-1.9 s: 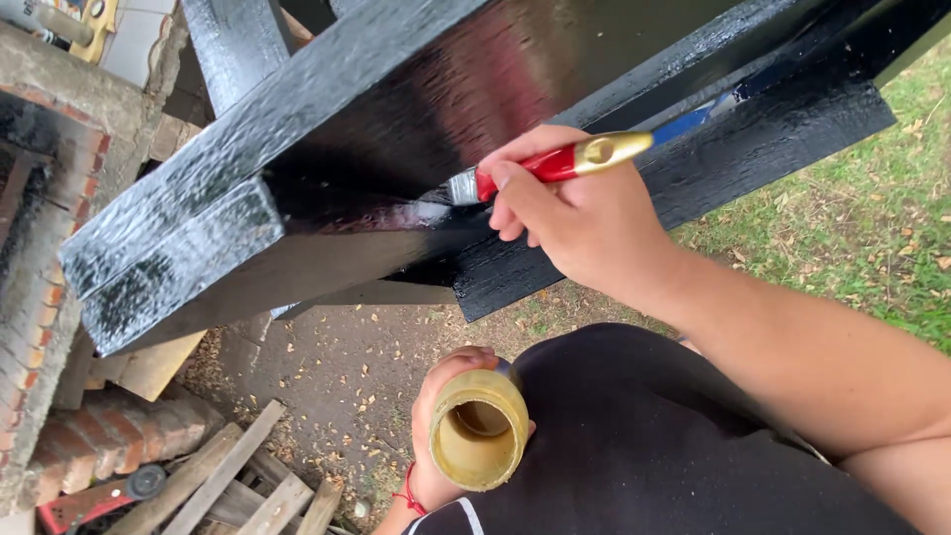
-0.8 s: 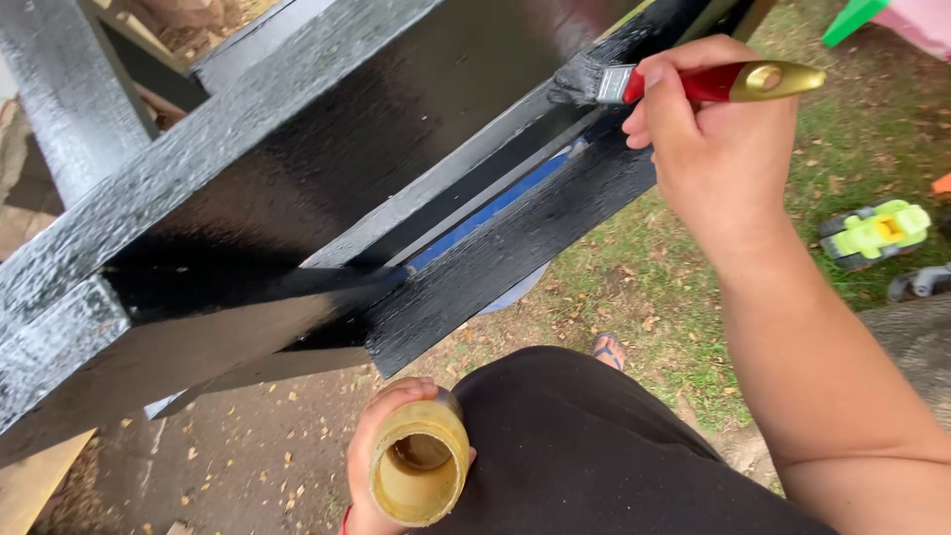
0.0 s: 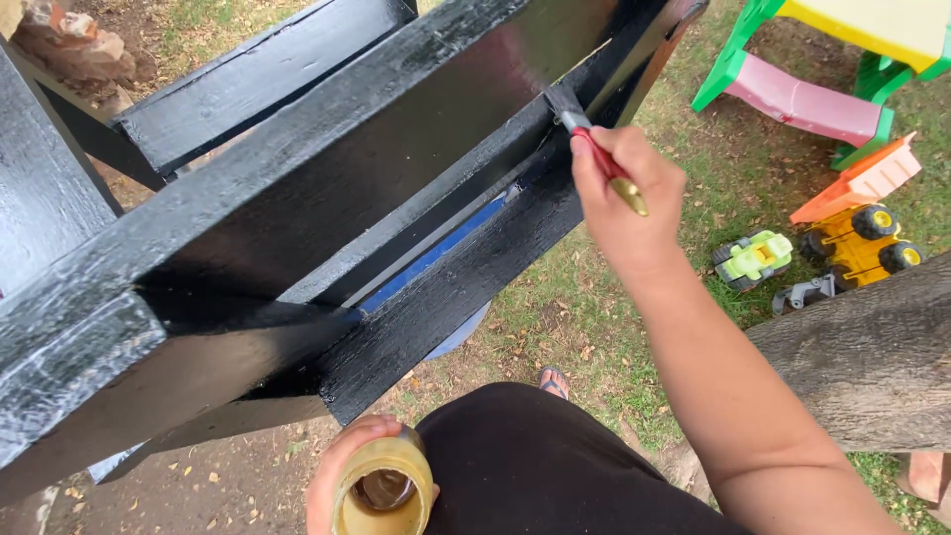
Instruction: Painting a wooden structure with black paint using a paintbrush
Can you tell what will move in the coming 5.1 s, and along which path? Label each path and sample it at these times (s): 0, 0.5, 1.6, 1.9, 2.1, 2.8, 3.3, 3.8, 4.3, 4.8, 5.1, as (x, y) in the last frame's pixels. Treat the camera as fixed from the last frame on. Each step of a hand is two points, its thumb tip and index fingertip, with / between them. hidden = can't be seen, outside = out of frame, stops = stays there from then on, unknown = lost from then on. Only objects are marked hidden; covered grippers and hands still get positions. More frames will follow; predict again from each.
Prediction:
red and gold handled paintbrush: (596, 149) (598, 150) (628, 323) (667, 335) (701, 316) (796, 224) (820, 247) (916, 467) outside (820, 435) (691, 261)
yellowish glass jar: (383, 487) (372, 490) (413, 462) (471, 407) (531, 365) (661, 322) (699, 380) outside outside outside (565, 450)
left hand: (443, 481)/(389, 429) (428, 489)/(381, 432) (470, 469)/(425, 405) (524, 421)/(477, 357) (579, 379)/(530, 318) (703, 319)/(639, 281) (748, 384)/(670, 341) outside outside outside (599, 447)/(539, 410)
right hand: (580, 141)/(587, 147) (580, 138)/(574, 150) (613, 327)/(610, 318) (659, 347)/(651, 329) (697, 332)/(697, 312) (790, 236)/(764, 242) (853, 253)/(808, 248) (907, 490)/(882, 447) outside (812, 446)/(799, 411) (685, 277)/(679, 255)

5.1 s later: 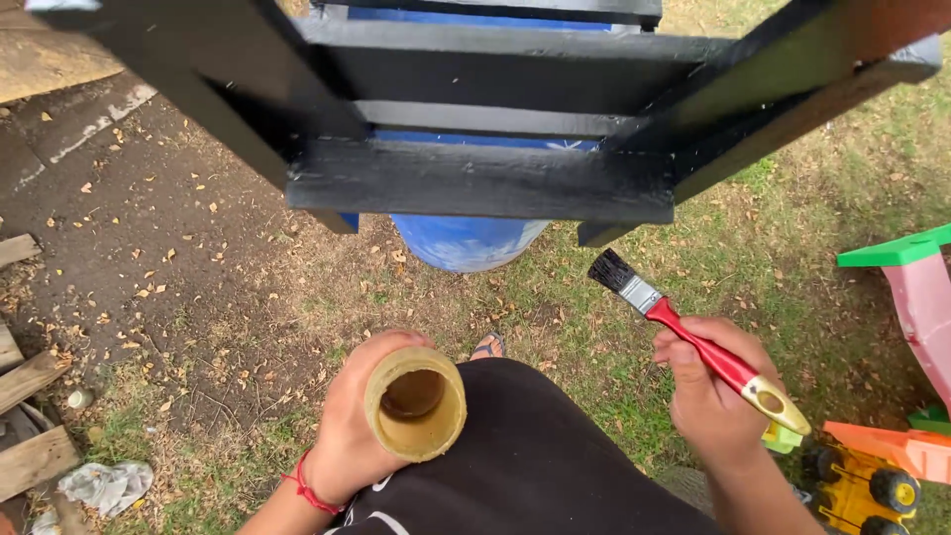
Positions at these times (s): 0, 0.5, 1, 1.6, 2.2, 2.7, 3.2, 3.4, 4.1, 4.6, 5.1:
red and gold handled paintbrush: (694, 340) (695, 296) (529, 479) (374, 440) (440, 399) (458, 367) (537, 345) (619, 296) (610, 195) stops
yellowish glass jar: (415, 403) (438, 357) (345, 331) (333, 339) (346, 339) (352, 340) (362, 315) (347, 317) (320, 311) (314, 307) (305, 306)
left hand: (448, 427)/(423, 351) (466, 385)/(448, 303) (353, 320)/(337, 263) (328, 299)/(324, 265) (346, 307)/(334, 270) (351, 313)/(343, 272) (367, 312)/(351, 257) (358, 324)/(342, 265) (331, 323)/(314, 259) (326, 317)/(305, 256) (316, 318)/(294, 256)
right hand: (673, 350)/(687, 324) (688, 303)/(700, 283) (547, 534)/(557, 532) (324, 420)/(333, 379) (387, 392)/(405, 361) (434, 364)/(432, 339) (577, 336)/(543, 331) (625, 297)/(619, 285) (619, 183)/(615, 185) (616, 185)/(613, 185) (619, 185)/(623, 182)

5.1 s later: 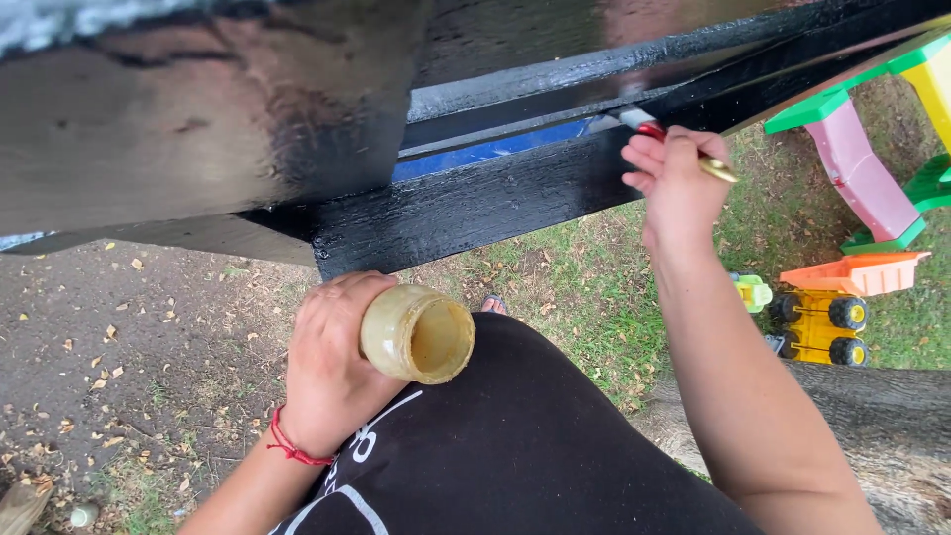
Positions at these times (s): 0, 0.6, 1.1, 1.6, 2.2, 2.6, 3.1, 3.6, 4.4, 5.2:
red and gold handled paintbrush: (666, 140) (627, 153) (639, 149) (589, 160) (657, 153) (587, 134) (564, 163) (512, 177) (453, 220) (438, 192)
yellowish glass jar: (418, 334) (410, 341) (401, 341) (392, 342) (386, 353) (384, 361) (382, 365) (372, 372) stops
left hand: (429, 342)/(391, 285) (425, 349)/(383, 293) (417, 352)/(374, 294) (408, 354)/(365, 297) (403, 363)/(358, 305) (401, 370)/(353, 316) (401, 375)/(349, 319) (385, 374)/(336, 323) (382, 380)/(327, 332) (382, 382)/(328, 335)
right hand: (672, 134)/(673, 131) (636, 145)/(634, 141) (646, 148)/(642, 139) (599, 157)/(595, 148) (644, 154)/(637, 154) (582, 127)/(572, 122) (560, 159)/(551, 148) (501, 178)/(492, 163) (445, 227)/(434, 213) (441, 202)/(419, 198)

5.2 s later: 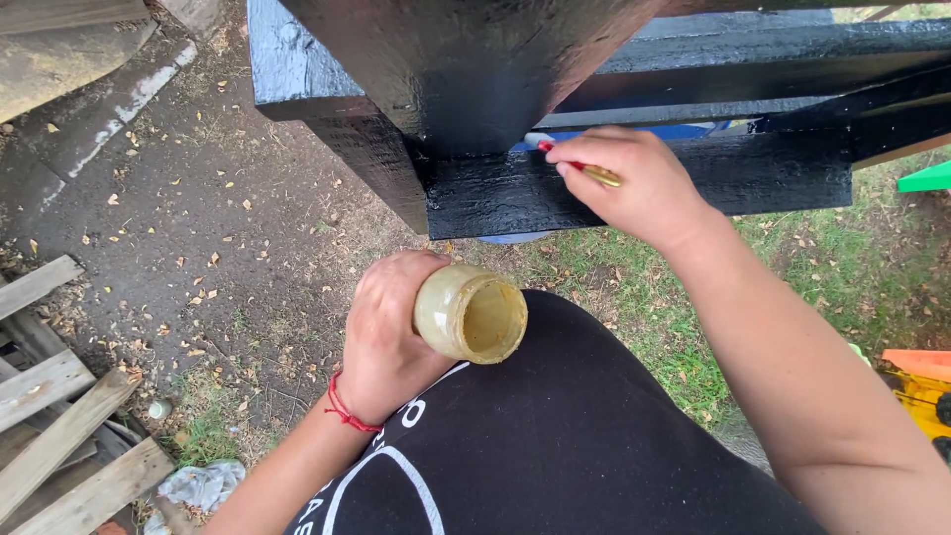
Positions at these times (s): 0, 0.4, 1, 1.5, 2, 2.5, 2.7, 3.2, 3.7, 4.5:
red and gold handled paintbrush: (568, 159) (589, 187) (606, 179) (613, 175) (650, 175) (646, 185) (629, 179) (615, 180) (640, 178) (609, 187)
right hand: (568, 169)/(549, 161) (590, 200)/(572, 194) (610, 187)/(595, 182) (606, 195)/(598, 186) (644, 194)/(635, 183) (641, 208)/(633, 193) (626, 207)/(620, 193) (612, 190)/(602, 183) (632, 192)/(626, 183) (609, 200)/(595, 192)

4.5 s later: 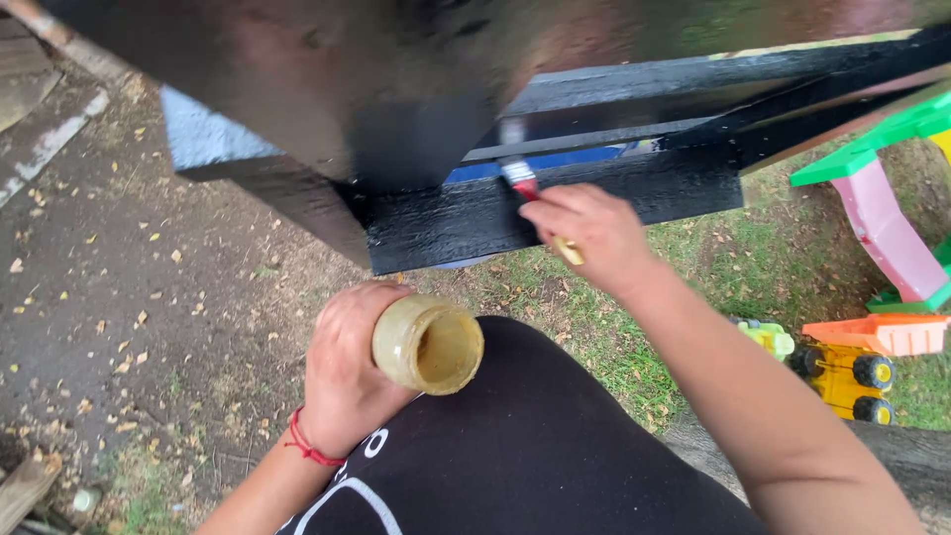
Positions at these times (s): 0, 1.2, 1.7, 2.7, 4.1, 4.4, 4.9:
red and gold handled paintbrush: (539, 207) (695, 149) (676, 136) (598, 178) (658, 170) (676, 169) (739, 292)
yellowish glass jar: (428, 345) (438, 347) (430, 348) (420, 351) (437, 353) (449, 347) (471, 334)
left hand: (440, 350)/(406, 292) (451, 354)/(424, 300) (445, 358)/(414, 303) (435, 358)/(399, 304) (451, 362)/(422, 305) (463, 357)/(436, 299) (504, 359)/(472, 287)
right hand: (541, 218)/(527, 212) (684, 137)/(698, 140) (685, 122)/(687, 142) (590, 171)/(592, 181) (648, 167)/(645, 157) (667, 168)/(665, 156) (730, 298)/(728, 287)

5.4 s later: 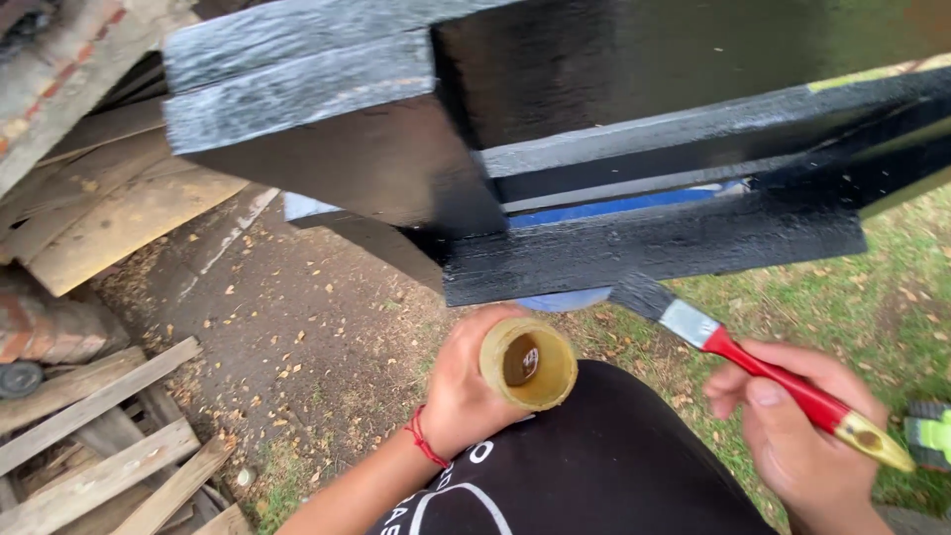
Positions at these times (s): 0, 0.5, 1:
red and gold handled paintbrush: (758, 369) (789, 354) (734, 473)
yellowish glass jar: (526, 363) (512, 363) (500, 371)
left hand: (552, 393)/(525, 321) (535, 387)/(513, 334) (497, 355)/(473, 310)
right hand: (751, 392)/(744, 350) (806, 351)/(741, 367) (819, 518)/(771, 484)

